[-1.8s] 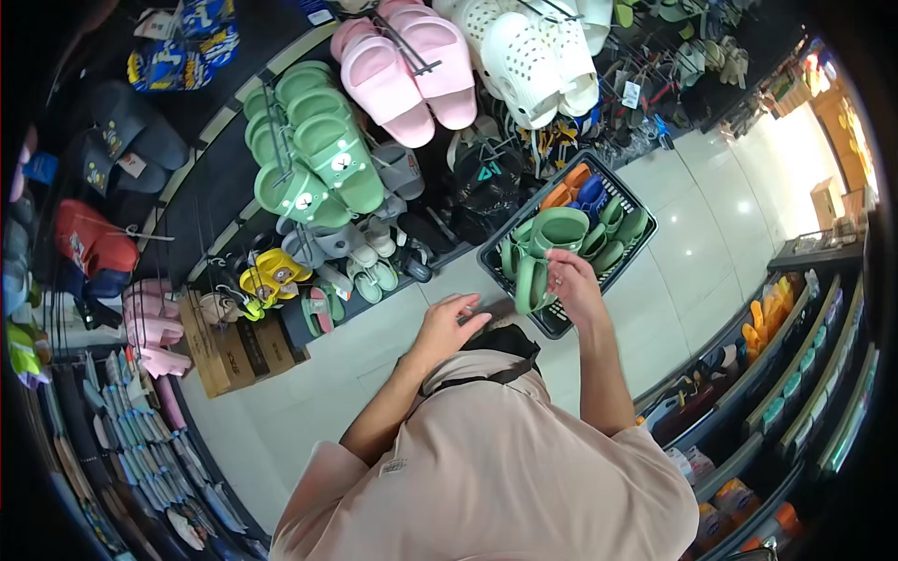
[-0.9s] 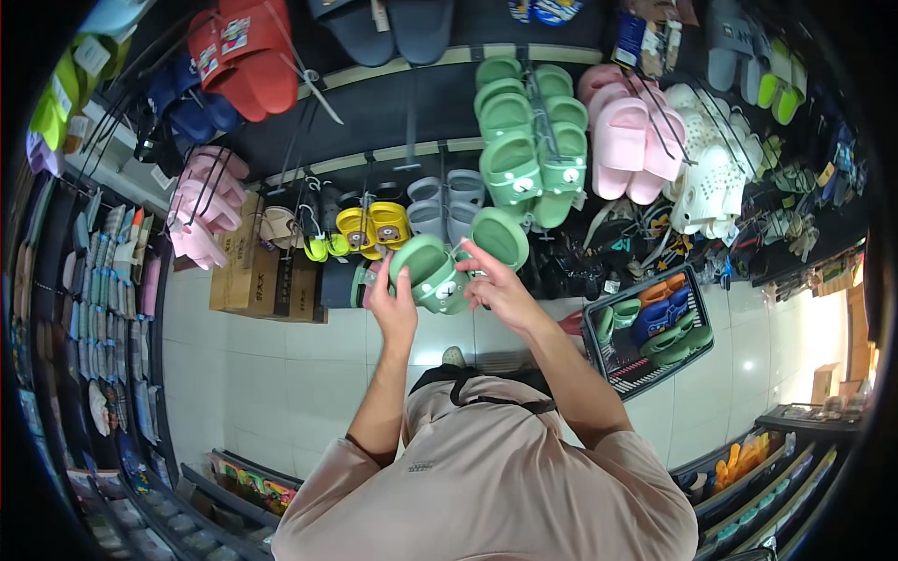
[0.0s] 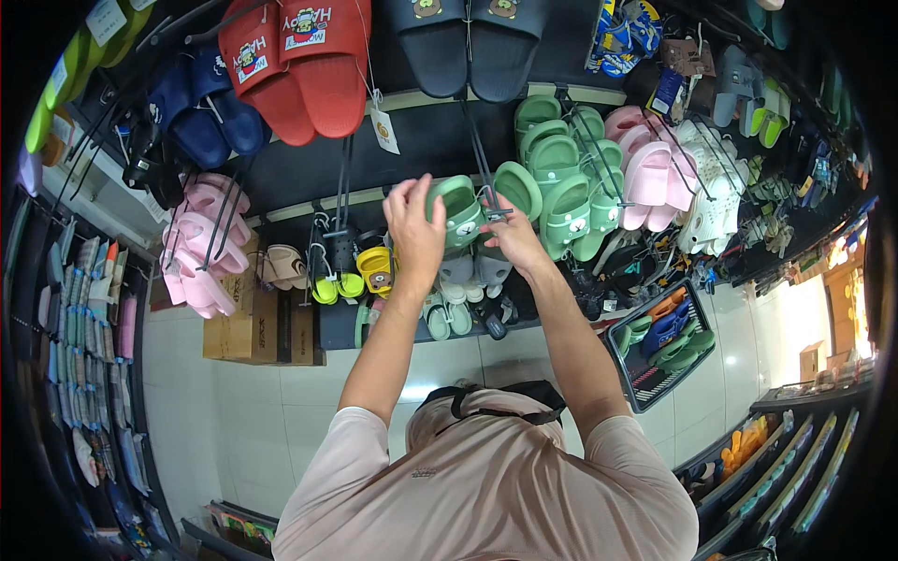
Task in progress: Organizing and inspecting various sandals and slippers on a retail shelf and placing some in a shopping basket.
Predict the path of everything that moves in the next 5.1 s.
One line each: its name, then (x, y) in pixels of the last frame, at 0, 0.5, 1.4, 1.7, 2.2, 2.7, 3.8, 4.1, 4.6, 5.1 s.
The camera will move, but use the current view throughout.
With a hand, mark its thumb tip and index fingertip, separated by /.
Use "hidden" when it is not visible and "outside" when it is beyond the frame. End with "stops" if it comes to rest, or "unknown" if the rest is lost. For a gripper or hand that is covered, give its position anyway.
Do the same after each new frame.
pair of green bear slippers: (483, 208) (484, 205) (462, 152) (463, 140) stops
left hand: (437, 199)/(428, 180) (478, 190)/(476, 189) (447, 124)/(442, 125) (441, 112)/(434, 114) (471, 158)/(468, 154) (472, 168)/(468, 156) (564, 361)/(556, 366) (600, 363)/(594, 366) (592, 353)/(587, 356) (593, 355)/(587, 359)
right hand: (491, 228)/(488, 191) (509, 212)/(502, 201) (503, 231)/(497, 224) (510, 235)/(503, 222) (507, 249)/(499, 238) (516, 281)/(508, 269) (577, 367)/(575, 374) (608, 370)/(603, 363) (615, 338)/(612, 334) (618, 330)/(617, 331)

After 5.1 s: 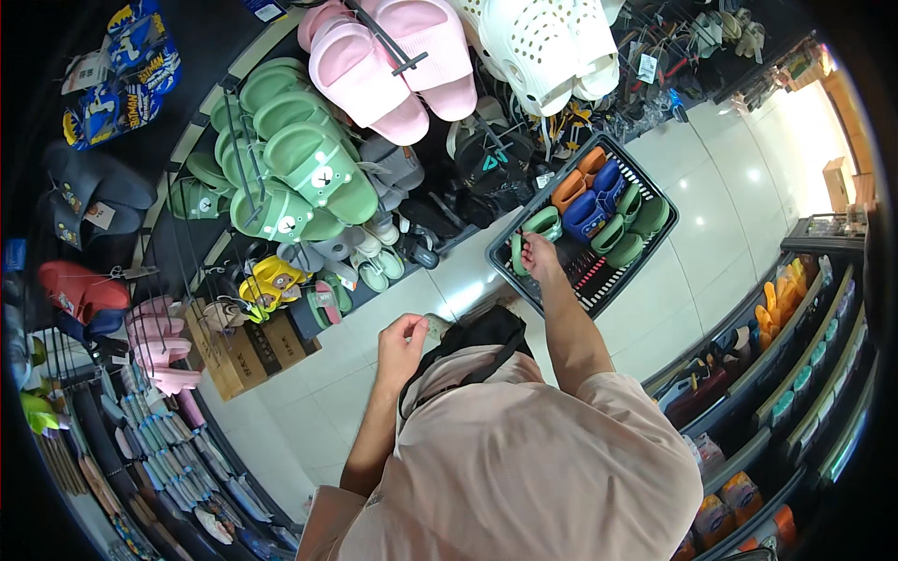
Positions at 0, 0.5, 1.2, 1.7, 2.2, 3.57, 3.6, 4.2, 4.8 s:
pair of green bear slippers: (535, 236) (536, 240) (445, 271) (341, 318) (289, 319) (250, 272) (249, 273) (231, 248) (229, 183)
left hand: (423, 322)/(425, 324) (445, 324)/(445, 325) (439, 324)/(426, 295) (342, 332)/(340, 328) (279, 320)/(281, 318) (229, 260)/(231, 256) (231, 265)/(232, 260) (212, 236)/(216, 235) (199, 184)/(202, 180)
right hand: (525, 233)/(525, 235) (538, 245)/(536, 245) (453, 305)/(442, 281) (361, 363)/(343, 329) (309, 318)/(300, 296) (264, 283)/(255, 256) (263, 283)/(255, 255) (261, 292)/(247, 268) (288, 300)/(280, 275)

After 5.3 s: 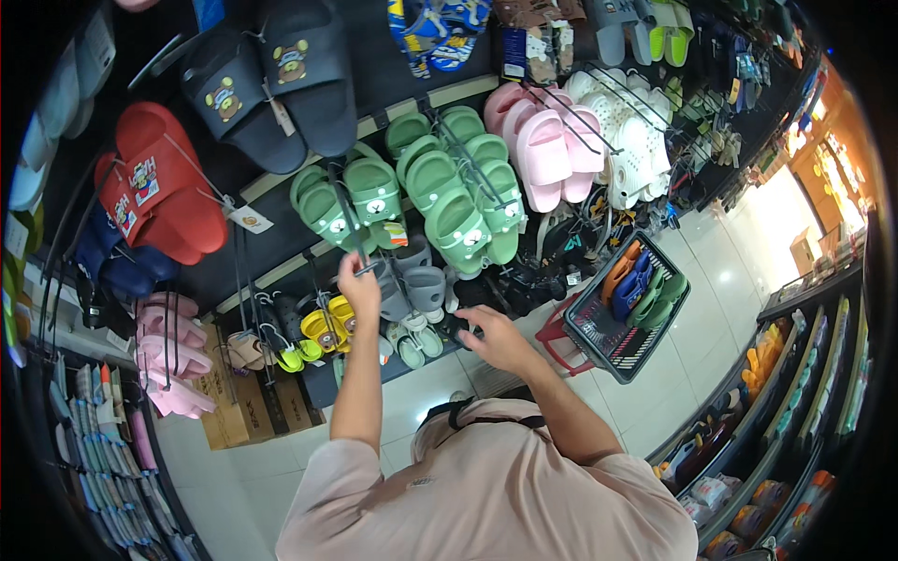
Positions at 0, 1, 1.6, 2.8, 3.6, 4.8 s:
pair of green bear slippers: (665, 300) (665, 300) (665, 305) (665, 315) (676, 321) (537, 326)
left hand: (360, 255)/(361, 257) (581, 331)/(579, 333) (577, 333)/(574, 335) (576, 362)/(569, 347) (587, 357)/(579, 351) (534, 366)/(531, 355)
right hand: (464, 336)/(460, 316) (658, 321)/(656, 319) (664, 312)/(662, 313) (672, 325)/(666, 325) (697, 319)/(691, 319) (596, 287)/(600, 302)

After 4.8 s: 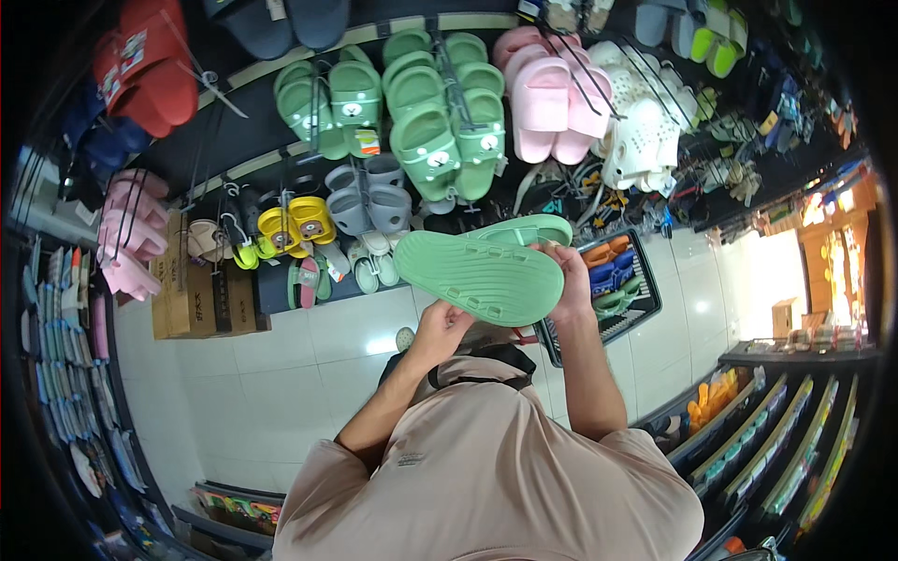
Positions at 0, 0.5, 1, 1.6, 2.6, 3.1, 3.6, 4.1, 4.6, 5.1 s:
pair of green bear slippers: (484, 269) (369, 230) (333, 180) (331, 147) (347, 122) (341, 126) stops
left hand: (472, 312)/(472, 300) (340, 270)/(358, 271) (297, 224)/(310, 225) (294, 185)/(309, 177) (309, 154)/(320, 146) (303, 158)/(320, 155) (414, 247)/(420, 251) (521, 275)/(523, 279) (517, 282)/(517, 286) (524, 285)/(524, 289)
right hand: (558, 248)/(558, 265) (399, 228)/(378, 202) (341, 178)/(339, 146) (342, 153)/(326, 128) (361, 136)/(363, 117) (363, 155)/(364, 121) (457, 267)/(459, 266) (614, 308)/(611, 305) (613, 299)/(608, 298) (627, 304)/(622, 308)

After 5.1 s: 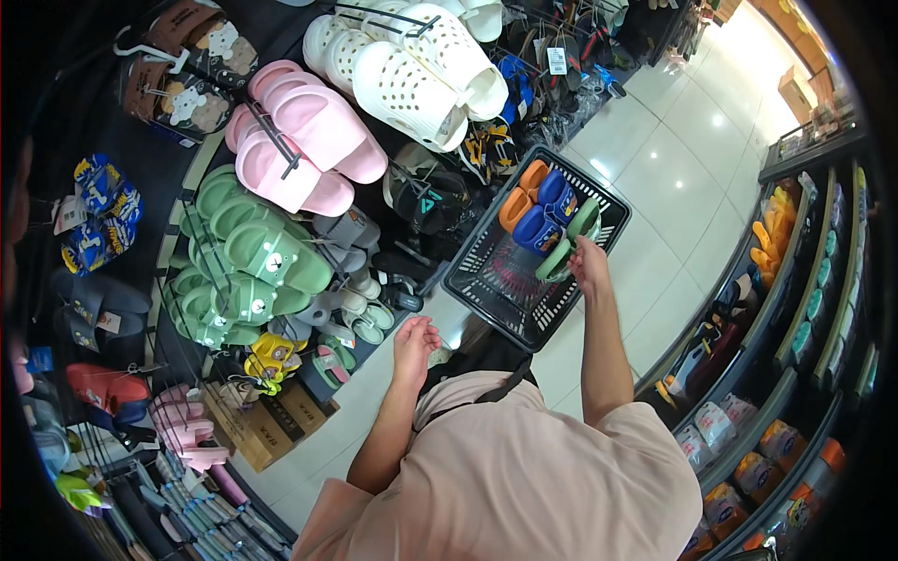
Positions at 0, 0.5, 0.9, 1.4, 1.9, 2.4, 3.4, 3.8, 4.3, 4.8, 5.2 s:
pair of green bear slippers: (570, 240) (462, 285) (333, 347) (262, 366) (226, 333) (230, 327) (243, 319) stops
pair of blue cartoon slippers: (546, 212) (546, 212) (546, 212) (546, 212) (546, 212) (546, 212) (546, 212) (544, 211) (546, 215) (522, 248) (478, 268)
left hand: (423, 320)/(428, 321) (440, 343)/(436, 325) (338, 371)/(333, 364) (248, 381)/(249, 378) (210, 352)/(212, 349) (214, 347)/(206, 339) (440, 342)/(441, 332) (435, 341)/(435, 333) (447, 334)/(446, 326) (473, 308)/(470, 300) (464, 298)/(458, 285)
right hand: (579, 237)/(576, 244) (474, 294)/(466, 295) (347, 373)/(332, 364) (279, 386)/(256, 361) (243, 351)/(221, 323) (259, 359)/(243, 347) (533, 268)/(529, 260) (546, 220)/(550, 212) (548, 219)/(546, 216) (523, 271)/(515, 256) (475, 321)/(464, 288)

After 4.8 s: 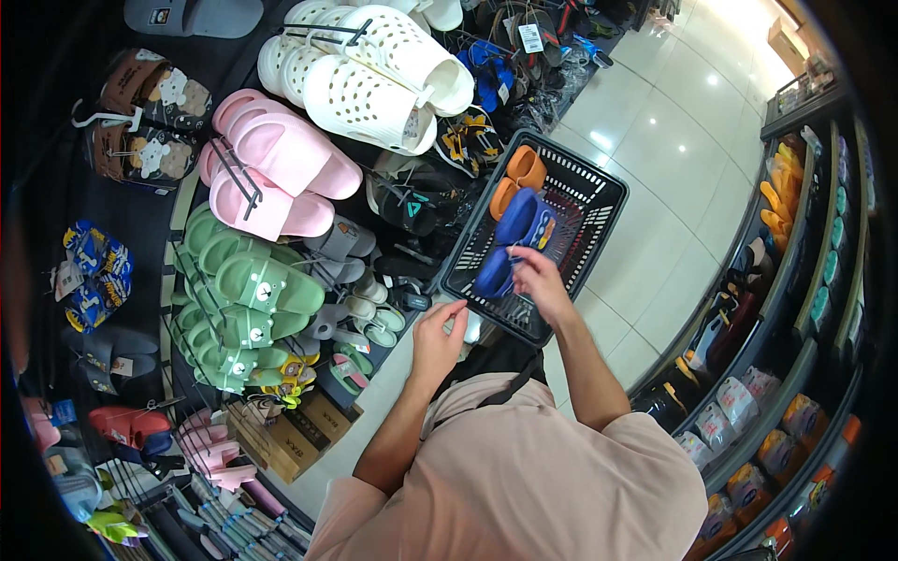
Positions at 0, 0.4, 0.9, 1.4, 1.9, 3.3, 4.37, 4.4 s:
pair of blue cartoon slippers: (514, 244) (465, 273) (453, 286) (438, 300) (409, 320) (319, 452) (234, 436) (234, 435)
pair of orange slippers: (516, 181) (516, 181) (516, 181) (516, 181) (520, 189) (355, 416) (295, 442) (295, 442)
left hand: (465, 314)/(462, 306) (453, 306)/(445, 293) (436, 314)/(431, 306) (423, 325)/(418, 324) (400, 351)/(395, 350) (321, 461)/(320, 461) (229, 438)/(226, 432) (227, 436)/(225, 431)
right hand: (518, 267)/(508, 253) (469, 328)/(454, 294) (456, 350)/(437, 304) (518, 214)/(511, 208) (516, 190)/(517, 183) (358, 410)/(364, 416) (295, 441)/(299, 444) (295, 441)/(299, 444)

